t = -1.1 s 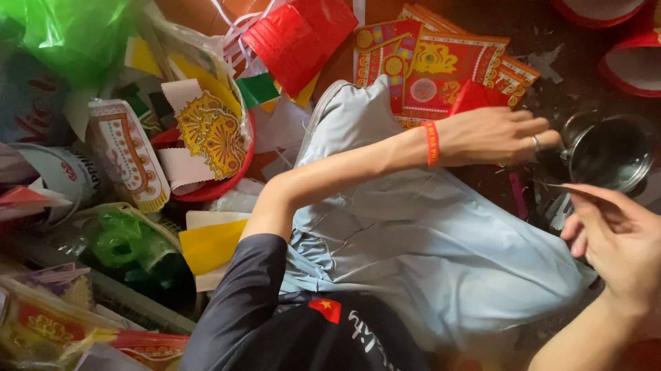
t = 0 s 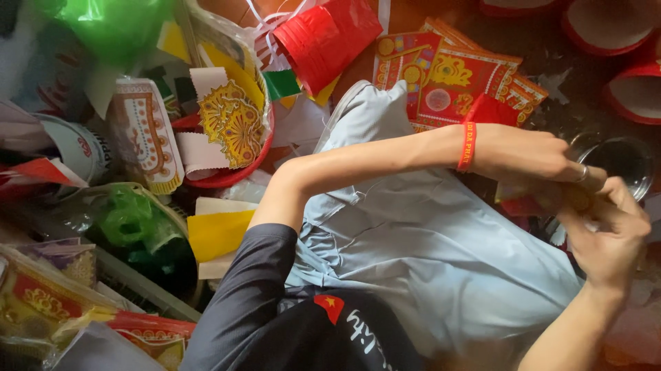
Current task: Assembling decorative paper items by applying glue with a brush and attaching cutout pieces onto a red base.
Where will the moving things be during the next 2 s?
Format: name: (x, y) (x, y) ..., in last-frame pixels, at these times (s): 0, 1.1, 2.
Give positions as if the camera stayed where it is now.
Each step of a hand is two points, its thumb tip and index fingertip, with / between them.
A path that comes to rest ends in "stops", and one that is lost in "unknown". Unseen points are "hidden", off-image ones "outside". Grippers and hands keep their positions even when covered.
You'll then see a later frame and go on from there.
heart-shaped red and yellow paper cutout: (553, 198) (584, 181) (609, 180)
red paper hat base with gold ornament: (492, 111) (492, 111) (523, 132)
left hand: (557, 200)/(586, 187) (435, 184)/(444, 181) (415, 125)/(451, 141)
right hand: (562, 195)/(573, 197) (595, 187)/(599, 187) (620, 187)/(618, 189)

